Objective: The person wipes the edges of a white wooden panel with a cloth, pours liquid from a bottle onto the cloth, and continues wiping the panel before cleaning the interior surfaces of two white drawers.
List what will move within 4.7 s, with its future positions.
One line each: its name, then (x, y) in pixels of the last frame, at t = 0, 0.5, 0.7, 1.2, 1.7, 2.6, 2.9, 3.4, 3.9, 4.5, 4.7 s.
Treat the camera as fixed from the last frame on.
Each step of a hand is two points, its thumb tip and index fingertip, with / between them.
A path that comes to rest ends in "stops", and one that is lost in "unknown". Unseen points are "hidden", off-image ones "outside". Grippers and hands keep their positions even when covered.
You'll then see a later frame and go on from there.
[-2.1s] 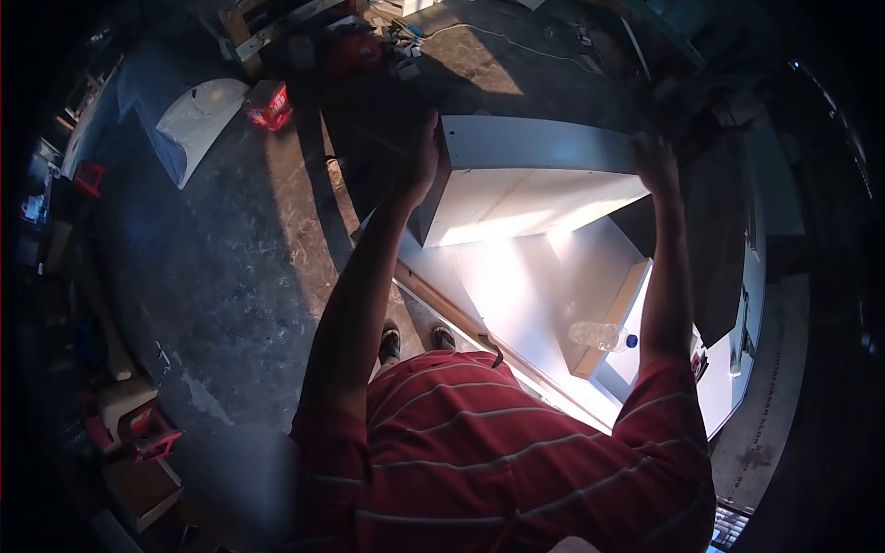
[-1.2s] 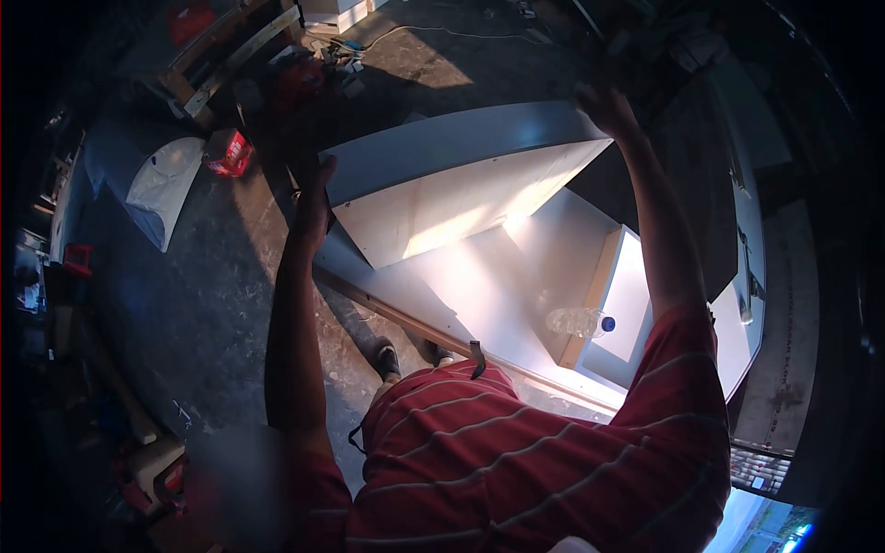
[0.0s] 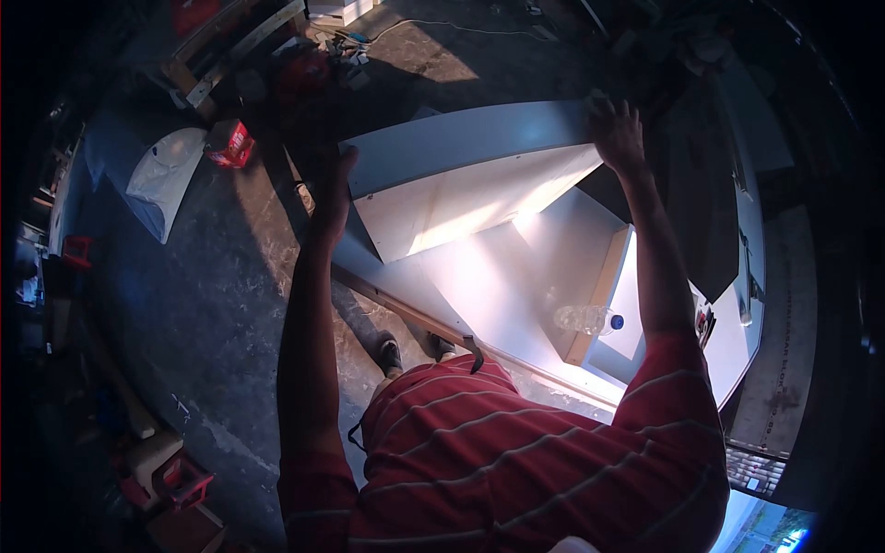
white wooden drawer with plywood bottom: (467, 177) (469, 175) (470, 177) (457, 179) (491, 182) (522, 175) (520, 158) (440, 152) (442, 191) stops
crumpled off-white cloth: (599, 104) (610, 109) (548, 117) (588, 111) (440, 124) (560, 218) (536, 230) hidden hidden hidden hidden
left hand: (349, 149)/(354, 142) (348, 147)/(358, 144) (349, 145)/(357, 144) (348, 143)/(362, 141) (336, 147)/(348, 139) (587, 104)/(550, 92) (546, 28)/(506, 29) (260, 178)/(264, 164) (301, 224)/(301, 211) (316, 226)/(315, 213) (314, 227)/(314, 214)
right hand: (587, 116)/(586, 104) (588, 117)/(589, 101) (535, 127)/(531, 108) (567, 119)/(568, 105) (448, 146)/(442, 122) (573, 225)/(567, 217) (554, 229)/(545, 223) (569, 173)/(557, 162) (556, 185)/(544, 178) (544, 184)/(533, 180) (540, 185)/(529, 181)

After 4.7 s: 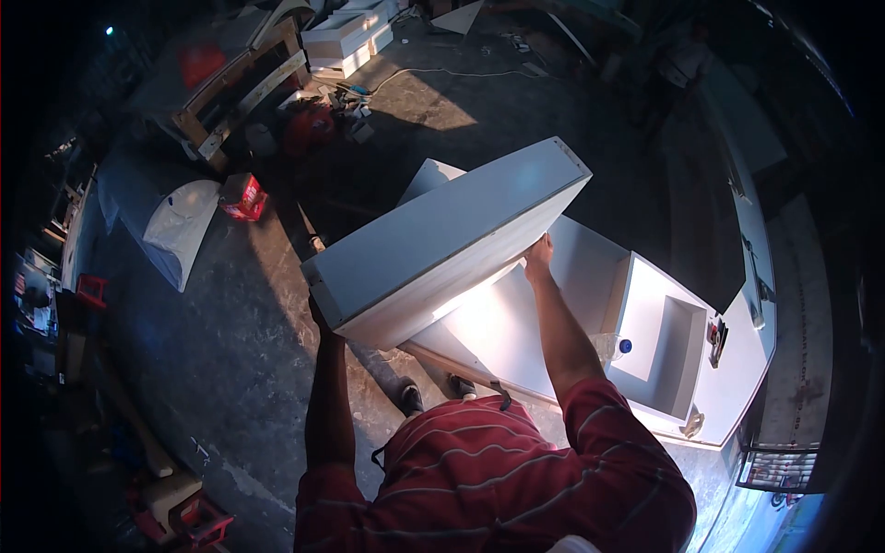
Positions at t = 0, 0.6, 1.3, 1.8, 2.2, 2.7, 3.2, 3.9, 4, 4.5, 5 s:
crumpled off-white cloth: hidden (523, 168) (468, 203) (431, 201) (534, 148) (547, 156) (453, 180) (420, 235) (353, 275) (382, 228) (377, 212)
left hand: (337, 280)/(336, 268) (342, 274)/(341, 263) (347, 268)/(345, 256) (348, 264)/(353, 253) (356, 267)/(354, 256) (342, 266)/(350, 260) (352, 265)/(352, 251) (354, 267)/(351, 252) (353, 267)/(352, 253) (350, 265)/(347, 248) (353, 264)/(354, 255)
right hand: (543, 226)/(532, 223) (526, 172)/(520, 152) (479, 200)/(467, 188) (440, 202)/(432, 190) (531, 159)/(523, 153) (542, 168)/(530, 160) (457, 179)/(453, 167) (430, 233)/(419, 222) (369, 273)/(359, 261) (400, 223)/(394, 209) (390, 205)/(383, 196)

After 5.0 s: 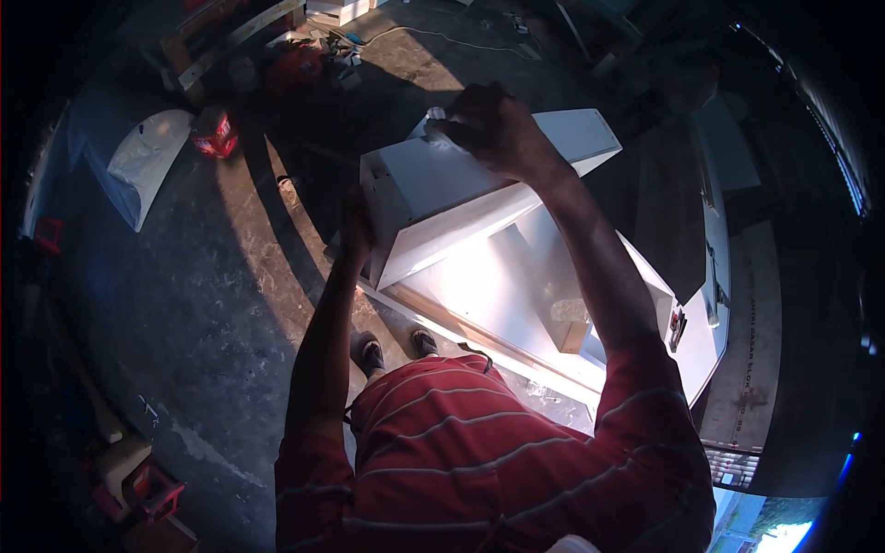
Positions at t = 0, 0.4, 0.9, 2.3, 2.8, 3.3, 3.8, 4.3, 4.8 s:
white wooden drawer with plywood bottom: (470, 191) (466, 192) (468, 193) (467, 190) (464, 190) (451, 184) stops
crumpled off-white cloth: (440, 127) (573, 120) (578, 113) (618, 147) (576, 263) (591, 367) (631, 362) (606, 310) (561, 303)
clear plastic bottle with blue cap: (570, 311) (570, 311) (570, 311) (570, 311) (570, 311) (570, 311) (623, 314) (624, 323) (619, 317)
left hand: (364, 192)/(365, 183) (364, 196)/(366, 192) (368, 204)/(364, 195) (358, 191)/(359, 182) (328, 188)/(339, 175) (332, 302)/(309, 276) (596, 325)/(596, 287) (575, 326)/(577, 295) (547, 309)/(550, 289)
right hand: (457, 123)/(450, 113) (576, 109)/(579, 104) (599, 107)/(582, 96) (610, 148)/(606, 130) (590, 262)/(579, 244) (603, 365)/(595, 351) (641, 355)/(633, 342) (615, 308)/(610, 302) (575, 294)/(567, 285)

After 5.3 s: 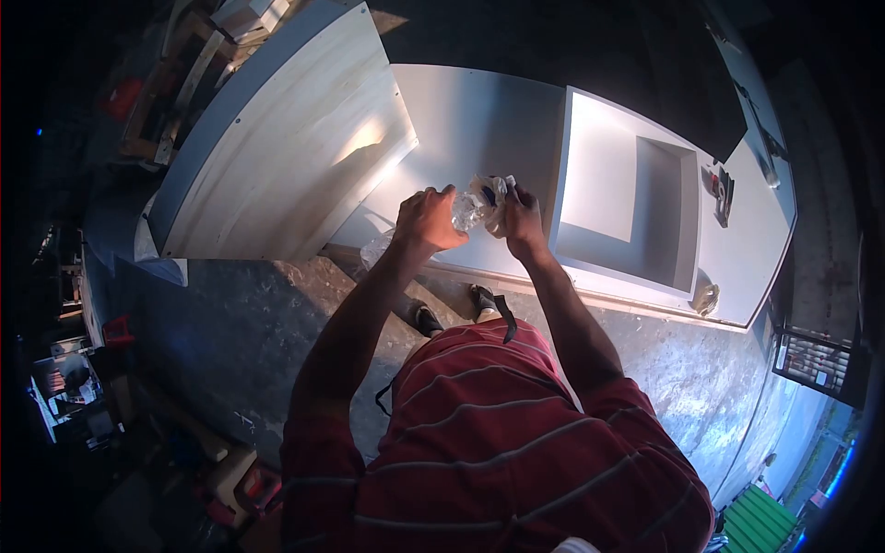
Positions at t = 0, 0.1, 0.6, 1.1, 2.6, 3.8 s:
crumpled off-white cloth: (492, 200) (500, 192) (538, 183) (525, 186) (510, 190) (536, 176)
clear plastic bottle with blue cap: (449, 216) (459, 214) (496, 205) (498, 201) (458, 213) (498, 200)
left hand: (456, 231)/(445, 198) (468, 231)/(454, 196) (502, 219)/(482, 184) (495, 213)/(484, 188) (465, 228)/(452, 197) (494, 218)/(483, 179)
right hand: (507, 178)/(491, 181) (514, 172)/(497, 178) (551, 168)/(532, 161) (543, 170)/(528, 167) (525, 173)/(507, 167) (550, 166)/(532, 157)

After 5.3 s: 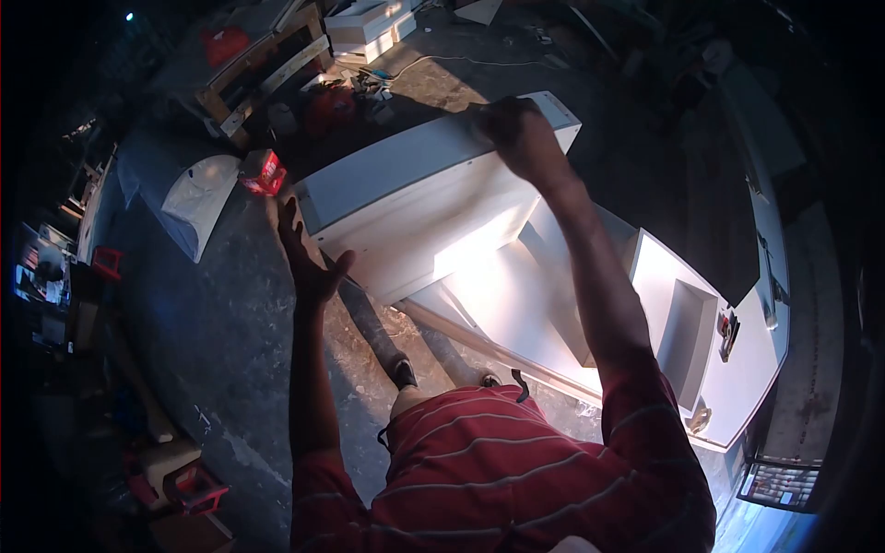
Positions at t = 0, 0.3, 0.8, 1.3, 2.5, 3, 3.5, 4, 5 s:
white wooden drawer with plywood bottom: (429, 196) (437, 201) (448, 192) (459, 190) (448, 193) (452, 192) (444, 196) (451, 180) (441, 204)
crumpled off-white cloth: (480, 124) (408, 147) (386, 165) (322, 196) (442, 154) (422, 178) (466, 121) (319, 182) (522, 114)
left hand: (354, 249)/(300, 212) (377, 250)/(341, 203) (383, 256)/(331, 202) (386, 262)/(333, 210) (384, 253)/(340, 200) (382, 255)/(334, 206) (382, 257)/(338, 208) (382, 250)/(331, 193) (377, 256)/(340, 212)
right hand: (483, 119)/(481, 115) (424, 155)/(421, 138) (407, 167)/(396, 146) (352, 202)/(339, 178) (463, 162)/(446, 148) (433, 180)/(425, 166) (478, 115)/(470, 106) (332, 187)/(320, 172) (516, 112)/(519, 113)

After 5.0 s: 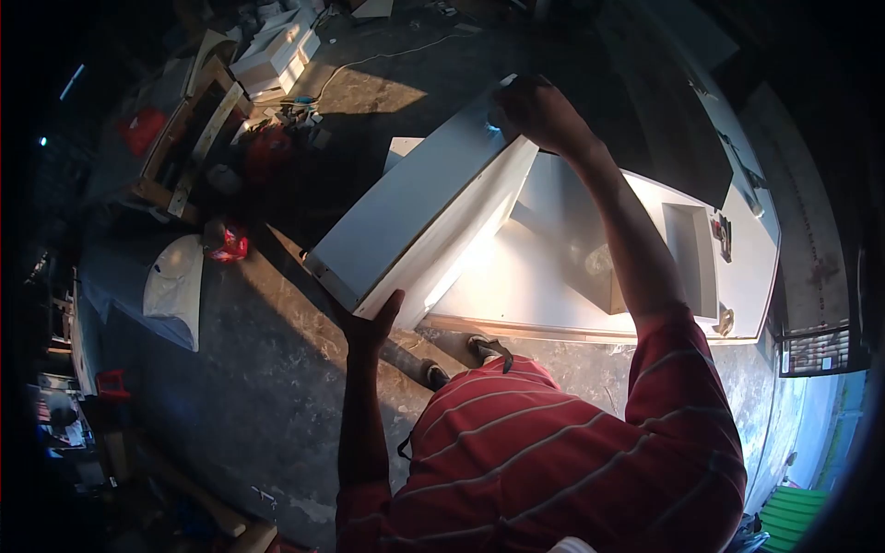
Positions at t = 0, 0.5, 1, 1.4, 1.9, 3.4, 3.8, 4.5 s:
white wooden drawer with plywood bottom: (431, 214) (417, 223) (430, 202) (441, 199) (433, 207) (458, 170) (427, 197) (444, 169)
crumpled off-white cloth: (501, 108) (411, 175) (329, 251) (359, 255) (515, 111) (619, 167) (626, 200) (593, 218)
left hand: (397, 293)/(340, 262) (407, 287)/(335, 250) (411, 285)/(333, 252) (412, 289)/(341, 254) (404, 301)/(348, 268) (392, 156)/(390, 164) (441, 100)/(443, 127) (418, 79)/(420, 101)
right hand: (494, 107)/(497, 108) (413, 178)/(405, 170) (353, 240)/(331, 225) (388, 250)/(371, 238) (514, 116)/(508, 112) (637, 155)/(623, 135) (640, 189)/(626, 175) (604, 204)/(591, 192)

